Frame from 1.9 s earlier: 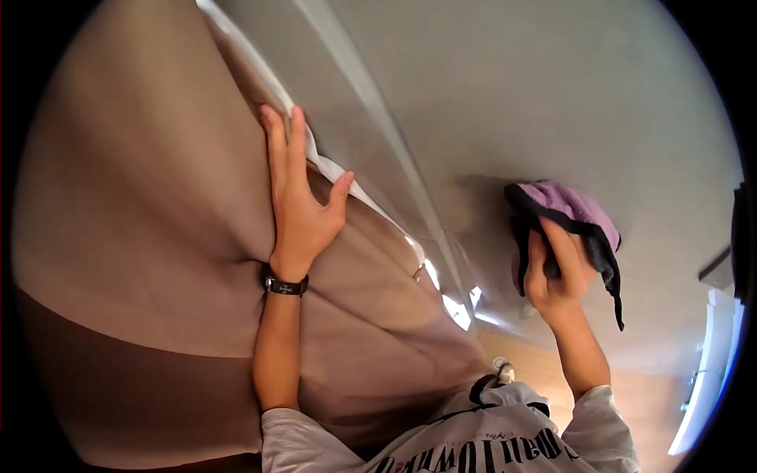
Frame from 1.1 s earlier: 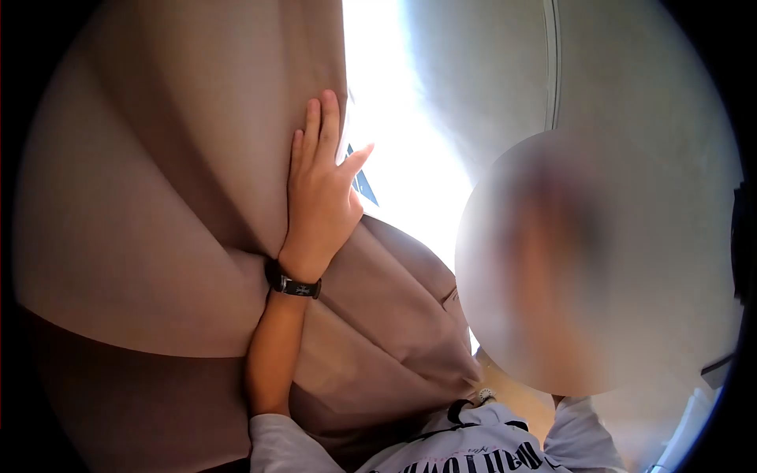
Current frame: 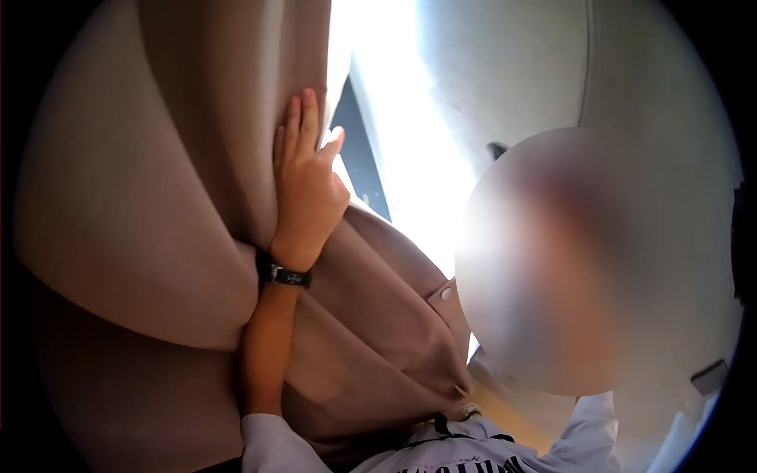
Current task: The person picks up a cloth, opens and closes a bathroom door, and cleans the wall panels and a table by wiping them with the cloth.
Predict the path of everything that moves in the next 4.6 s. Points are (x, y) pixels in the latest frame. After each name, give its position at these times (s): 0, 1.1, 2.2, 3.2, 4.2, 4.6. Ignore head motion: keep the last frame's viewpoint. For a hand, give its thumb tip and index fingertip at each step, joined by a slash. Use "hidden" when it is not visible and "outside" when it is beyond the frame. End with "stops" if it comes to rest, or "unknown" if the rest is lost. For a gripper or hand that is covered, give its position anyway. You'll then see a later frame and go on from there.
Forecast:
purple and black cleaning cloth: (562, 213) (534, 243) (598, 315) (561, 284) (636, 290) (702, 351)
brown curtain: (213, 254) (158, 285) (413, 237) (431, 221) (525, 235) (540, 240)
left hand: (317, 164)/(338, 128) (229, 210)/(219, 128) (482, 202)/(510, 176) (525, 229)/(556, 216) (535, 250)/(570, 238) (541, 251)/(573, 240)
right hand: (536, 208)/(521, 178) (513, 243)/(505, 234) (585, 323)/(589, 309) (544, 291)/(550, 296) (617, 309)/(620, 317) (699, 370)/(698, 347)

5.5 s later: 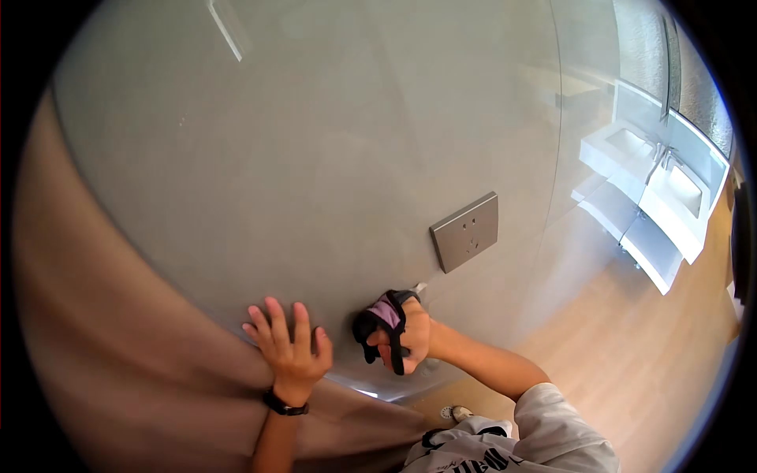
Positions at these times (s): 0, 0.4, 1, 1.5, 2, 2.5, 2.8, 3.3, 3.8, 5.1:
purple and black cleaning cloth: (383, 322) (412, 323) (487, 178) (493, 186) (496, 118) (469, 67) (436, 26) (396, 48) (430, 71) (393, 201)
right hand: (383, 345)/(380, 344) (404, 345)/(402, 343) (455, 216)/(456, 201) (458, 210)/(479, 198) (454, 118)/(494, 111) (412, 98)/(457, 86) (388, 55)/(436, 43) (344, 94)/(379, 80) (379, 109)/(419, 97) (357, 245)/(355, 246)

